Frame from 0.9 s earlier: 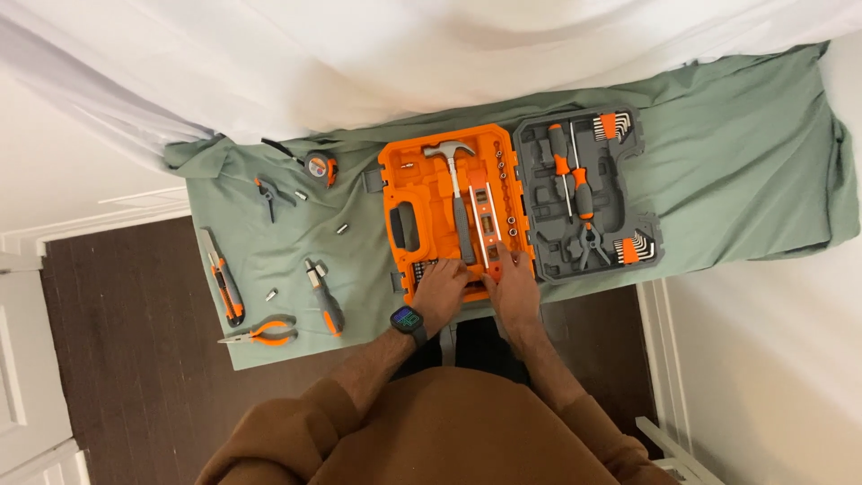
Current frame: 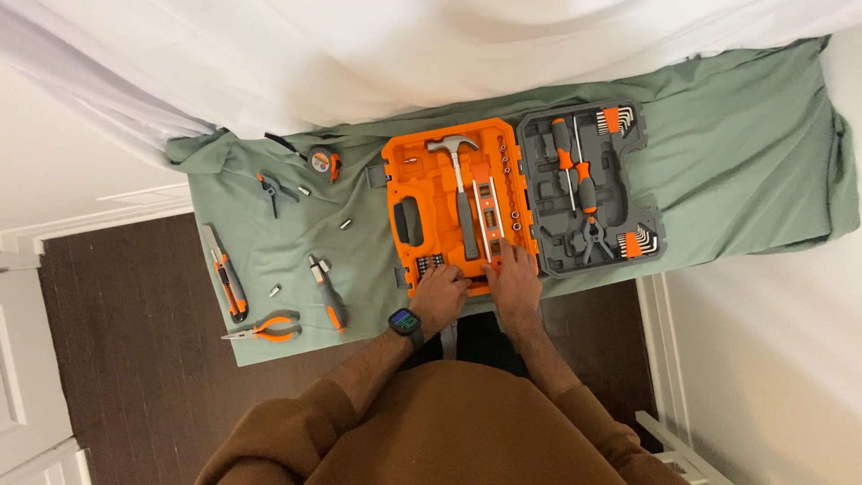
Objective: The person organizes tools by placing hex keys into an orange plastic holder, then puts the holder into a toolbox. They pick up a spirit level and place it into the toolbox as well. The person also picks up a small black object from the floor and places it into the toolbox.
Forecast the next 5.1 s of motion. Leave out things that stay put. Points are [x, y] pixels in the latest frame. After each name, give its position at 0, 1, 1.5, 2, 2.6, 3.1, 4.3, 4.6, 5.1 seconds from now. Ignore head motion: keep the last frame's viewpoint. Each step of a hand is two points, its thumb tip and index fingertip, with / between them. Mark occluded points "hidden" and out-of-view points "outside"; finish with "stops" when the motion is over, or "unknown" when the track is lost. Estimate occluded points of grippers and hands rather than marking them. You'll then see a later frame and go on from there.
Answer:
left hand: [471, 288]/[469, 287] [472, 290]/[469, 285] [471, 290]/[469, 286] [471, 288]/[470, 285] [474, 289]/[471, 284] [454, 284]/[453, 275] [468, 275]/[463, 284] stops
right hand: [484, 264]/[503, 242] [491, 280]/[502, 239] [490, 272]/[501, 234] [491, 270]/[501, 233] [490, 263]/[500, 235] [498, 256]/[503, 233] [489, 286]/[495, 269] [488, 292]/[491, 270] [493, 287]/[496, 276]

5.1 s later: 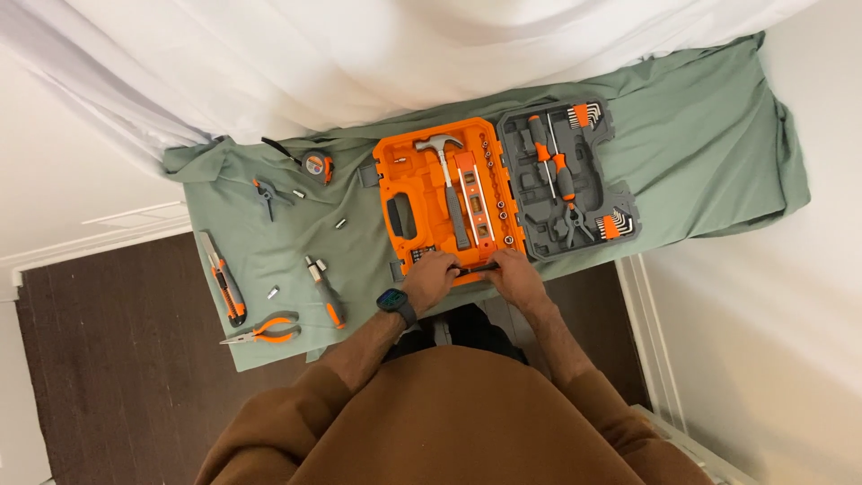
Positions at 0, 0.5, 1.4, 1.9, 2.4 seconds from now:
left hand: [459, 267]/[457, 270] [463, 269]/[459, 268] [462, 261]/[458, 261] [463, 270]/[456, 269] [424, 283]/[421, 278]

